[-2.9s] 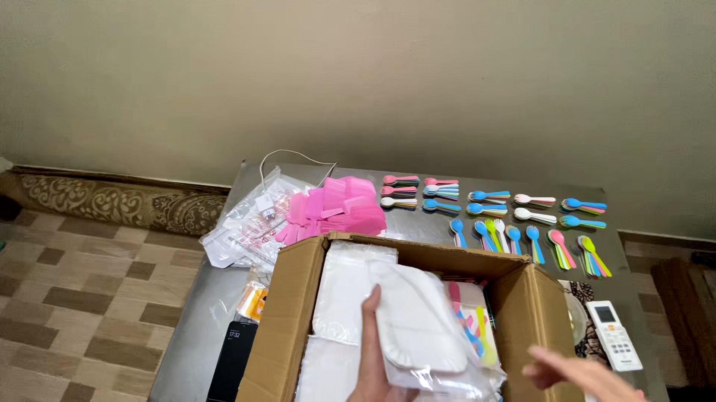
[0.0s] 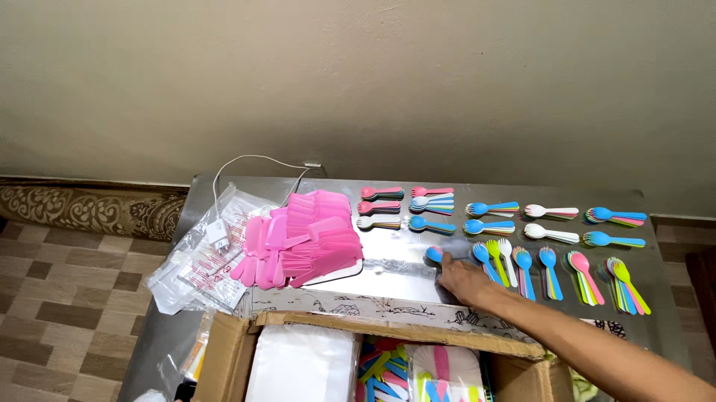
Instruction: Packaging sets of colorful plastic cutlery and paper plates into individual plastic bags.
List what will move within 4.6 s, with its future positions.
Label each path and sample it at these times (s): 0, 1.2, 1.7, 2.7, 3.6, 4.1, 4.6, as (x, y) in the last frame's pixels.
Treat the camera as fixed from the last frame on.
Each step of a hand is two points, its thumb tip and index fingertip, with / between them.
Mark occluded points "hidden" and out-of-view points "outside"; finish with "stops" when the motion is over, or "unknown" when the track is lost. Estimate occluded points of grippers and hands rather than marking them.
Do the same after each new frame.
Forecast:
bunch of colorful plastic spoons and forks: (437, 258) hidden outside outside outside hidden hidden
left hand: (199, 359)/(200, 370) outside outside outside outside outside outside

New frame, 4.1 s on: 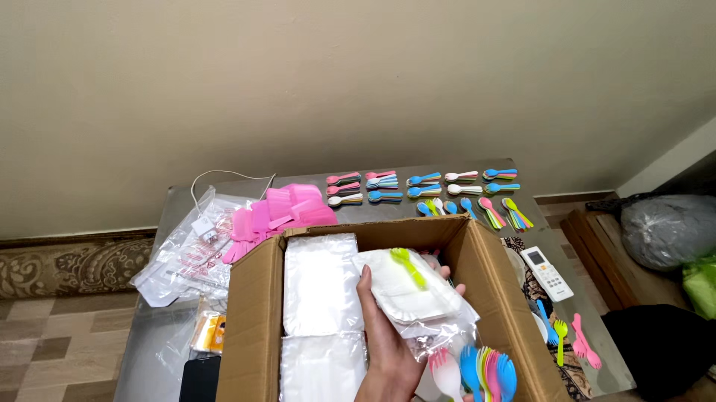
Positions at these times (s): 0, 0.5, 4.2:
clear plastic bag with white paper plates: (412, 296) (408, 294) (432, 305)
left hand: (366, 270)/(420, 255) (365, 271)/(419, 256) (398, 272)/(430, 273)

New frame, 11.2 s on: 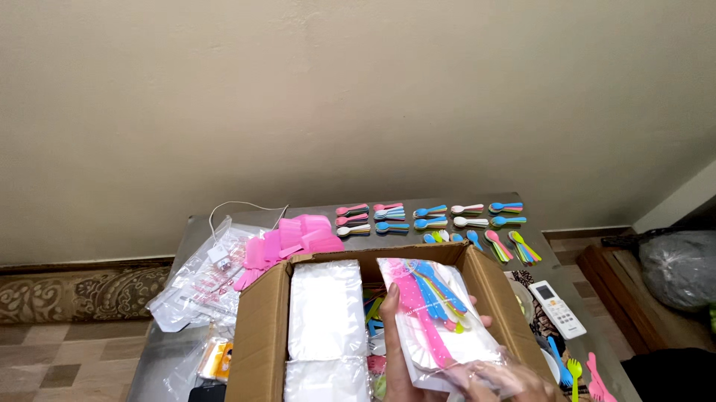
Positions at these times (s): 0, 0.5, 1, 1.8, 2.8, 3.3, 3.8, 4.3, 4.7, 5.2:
clear plastic bag with white paper plates: (439, 319) (440, 338) (457, 346) outside outside outside outside stops
bunch of colorful plastic spoons and forks: (439, 296) (450, 310) (436, 320) hidden hidden hidden hidden hidden hidden hidden
left hand: (388, 288)/(468, 294) (411, 306)/(491, 319) (410, 305)/(420, 290) (381, 373)/(408, 388) (368, 389)/(377, 382) outside/(372, 399) outside outside/(363, 394) outside/(377, 389) outside
right hand: (453, 377)/(468, 364) (491, 374)/(487, 344) (510, 373)/(510, 371) outside/(448, 394) (432, 395)/(424, 374) outside/(420, 392) outside outside/(426, 391) (432, 389)/(425, 380) outside/(442, 393)

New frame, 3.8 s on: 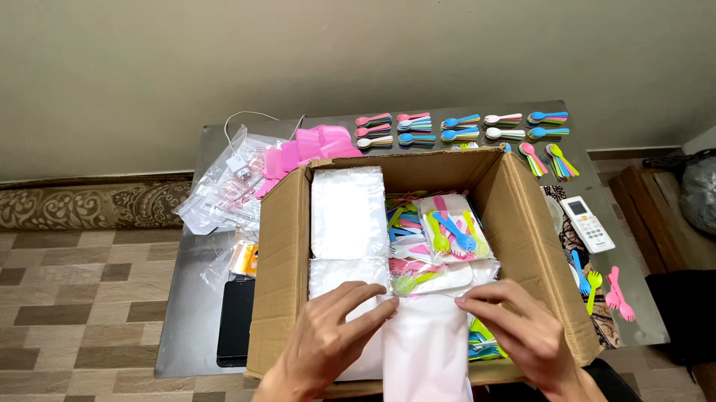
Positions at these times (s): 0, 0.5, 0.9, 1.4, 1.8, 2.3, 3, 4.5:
left hand: (383, 310)/(393, 301) (386, 294)/(393, 287) (405, 298)/(407, 283) (397, 305)/(405, 295) (385, 317)/(396, 302) (367, 333)/(396, 311) (365, 347)/(397, 314) (394, 301)/(416, 328)
right hand: (480, 314)/(461, 302) (468, 298)/(459, 286) (465, 284)/(458, 277) (480, 302)/(475, 289) (496, 327)/(476, 309) (514, 354)/(477, 321) (507, 360)/(467, 333) (481, 343)/(468, 308)

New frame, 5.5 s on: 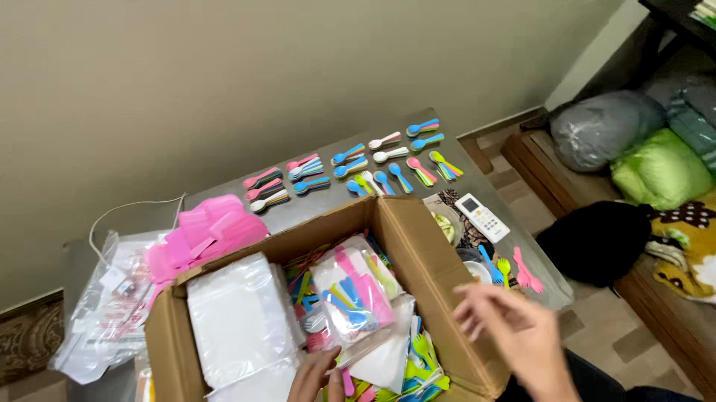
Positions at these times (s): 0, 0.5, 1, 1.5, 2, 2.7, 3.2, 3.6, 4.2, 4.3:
green fruit slice: hidden hidden hidden (443, 215) (468, 232) (467, 281) stops
left hand: (340, 366)/(341, 344) (472, 311)/(457, 320) (482, 300)/(462, 314) (491, 290)/(473, 302) (493, 288)/(473, 302) (492, 291)/(473, 306) (485, 302)/(468, 312) (481, 310)/(466, 319) (486, 303)/(467, 315) (488, 301)/(469, 315)
right hand: (464, 306)/(449, 297) (468, 229)/(464, 221) (473, 224)/(448, 216) (468, 225)/(447, 220) (467, 239)/(468, 232) (467, 284)/(464, 278) (466, 287)/(462, 281) (468, 284)/(465, 277) stops

